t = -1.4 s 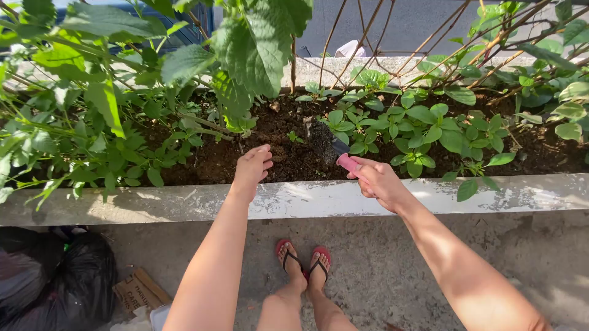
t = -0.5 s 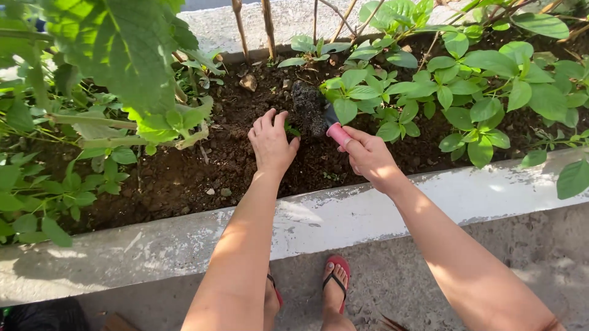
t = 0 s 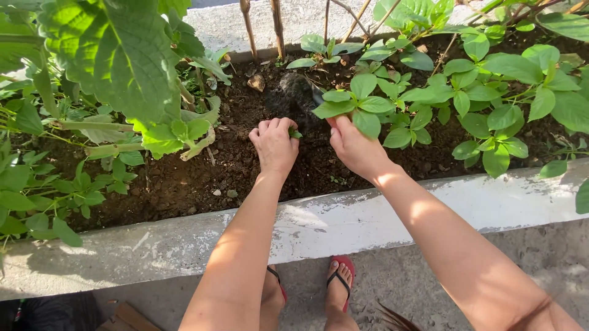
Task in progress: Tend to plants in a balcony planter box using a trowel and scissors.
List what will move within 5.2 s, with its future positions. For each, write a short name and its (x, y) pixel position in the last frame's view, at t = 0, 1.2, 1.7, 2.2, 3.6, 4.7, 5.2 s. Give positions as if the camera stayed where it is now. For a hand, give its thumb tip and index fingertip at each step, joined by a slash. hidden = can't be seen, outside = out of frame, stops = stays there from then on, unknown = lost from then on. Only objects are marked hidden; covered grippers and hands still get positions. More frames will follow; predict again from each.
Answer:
pink-handled garden trowel: (318, 98) (323, 128) (325, 146) (303, 96) (317, 136) (302, 121) (306, 129)
left hand: (294, 138)/(294, 128) (288, 136)/(284, 129) (287, 137)/(282, 130) (266, 154)/(253, 135) (256, 139)/(273, 109) (306, 149)/(253, 128) (299, 139)/(255, 118)
right hand: (332, 131)/(329, 117) (354, 159)/(350, 136) (356, 174)/(341, 150) (327, 121)/(317, 97) (338, 165)/(336, 139) (324, 155)/(316, 123) (327, 165)/(322, 133)

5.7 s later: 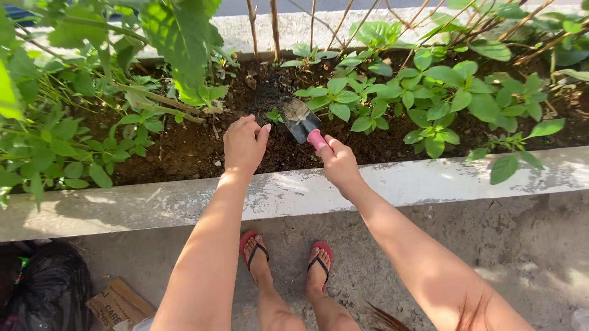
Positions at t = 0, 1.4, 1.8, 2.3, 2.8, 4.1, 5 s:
pink-handled garden trowel: (308, 131) (343, 166) (342, 151) (330, 155) (347, 147) (400, 116) (387, 96)
left hand: (267, 127)/(260, 134) (269, 153)/(257, 126) (273, 153)/(261, 127) (265, 145)/(258, 119) (267, 156)/(263, 134) (296, 144)/(286, 121) (333, 96)/(330, 89)
right hand: (322, 144)/(323, 136) (355, 182)/(352, 165) (353, 166)/(355, 151) (344, 168)/(338, 153) (361, 160)/(357, 142) (416, 131)/(414, 108) (404, 111)/(395, 91)

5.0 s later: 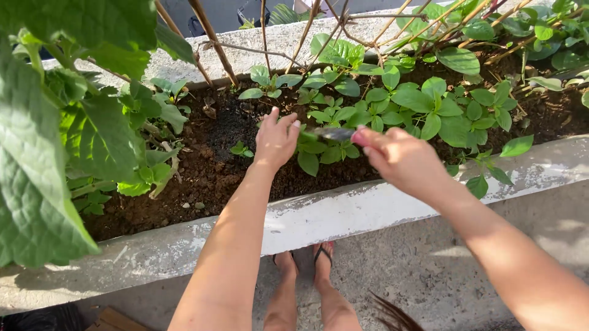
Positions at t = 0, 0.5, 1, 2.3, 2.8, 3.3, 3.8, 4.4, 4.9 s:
pink-handled garden trowel: (348, 135) (341, 92) (379, 88) (423, 95) (469, 119) (579, 169) outside outside outside
left hand: (297, 123)/(294, 113) (310, 147)/(302, 135) (358, 163)/(351, 125) (324, 119)/(318, 105) (320, 115)/(323, 105) (381, 123)/(379, 57) (477, 132)/(480, 85) outside outside
right hand: (366, 152)/(356, 130) (352, 98)/(350, 89) (391, 96)/(386, 80) (442, 104)/(433, 87) (491, 134)/(477, 140) (585, 197)/(563, 198) outside outside outside

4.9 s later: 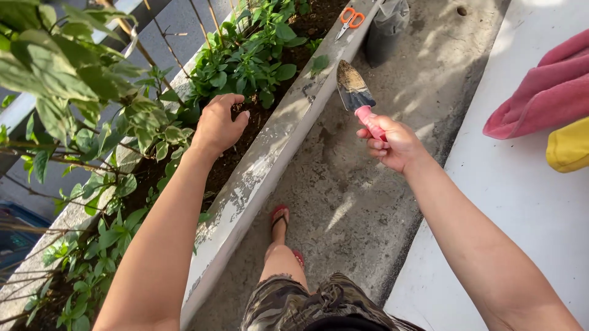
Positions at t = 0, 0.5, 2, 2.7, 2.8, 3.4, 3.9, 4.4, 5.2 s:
pink-handled garden trowel: (361, 107) (377, 93) (399, 65) (351, 90) (345, 90) (334, 100) (335, 99) (353, 96) (368, 60)
left hand: (246, 114)/(240, 98) (277, 79)/(273, 63) (322, 32)/(322, 19) (328, 37)/(330, 24) (331, 36)/(333, 23) (335, 30)/(337, 17) (342, 33)/(344, 22) (350, 37)/(350, 27) (305, 32)/(303, 25)
right hand: (374, 117)/(365, 121) (385, 102)/(376, 108) (398, 73)/(393, 78) (353, 96)/(348, 99) (347, 91)/(344, 96) (334, 99)/(335, 100) (336, 97)/(332, 99) (359, 100)/(354, 101) (377, 64)/(369, 66)

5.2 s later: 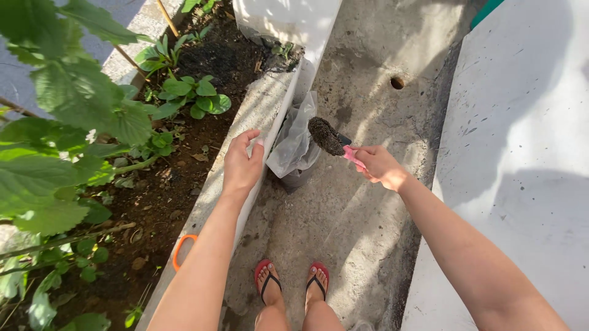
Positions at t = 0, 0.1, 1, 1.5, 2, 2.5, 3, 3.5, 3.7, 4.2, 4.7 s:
pink-handled garden trowel: (341, 147) (340, 138) outside outside (221, 69) (177, 191) (131, 302) outside outside outside outside
left hand: (259, 143)/(257, 132) (256, 130)/(252, 121) outside (184, 34)/(181, 46) (155, 189)/(157, 193) outside outside outside outside outside outside
right hand: (353, 153)/(344, 151) (349, 143)/(342, 143) outside outside (232, 42)/(222, 65) (187, 163)/(183, 185) (126, 281)/(139, 290) outside outside outside outside

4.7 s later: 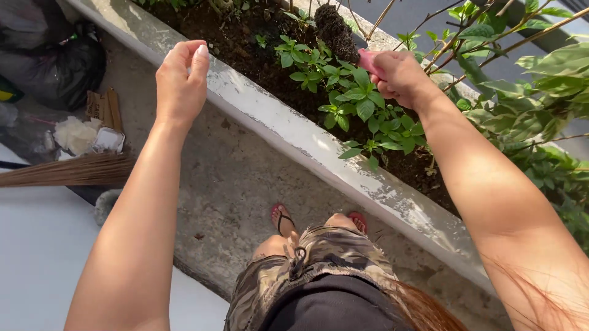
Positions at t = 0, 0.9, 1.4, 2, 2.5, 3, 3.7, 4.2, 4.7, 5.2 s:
pink-handled garden trowel: (357, 53) (366, 56) (365, 58) (342, 69) (331, 80) (353, 80) (352, 83) (345, 77) (344, 70) (343, 76)
left hand: (205, 47)/(203, 45) (314, 33)/(315, 33) (337, 68)/(335, 70) (328, 103)/(328, 96) (326, 101)/(331, 90) (339, 104)/(338, 87) (333, 102)/(322, 87) (332, 102)/(321, 86) (330, 100)/(321, 83) (324, 74)/(314, 51)
right hand: (377, 61)/(366, 64) (380, 61)/(375, 60) (377, 62)/(371, 61) (352, 74)/(346, 72) (340, 86)/(334, 83) (361, 84)/(356, 81) (360, 86)/(356, 86) (346, 77)/(350, 78) (347, 83)/(350, 70) (345, 88)/(347, 82)

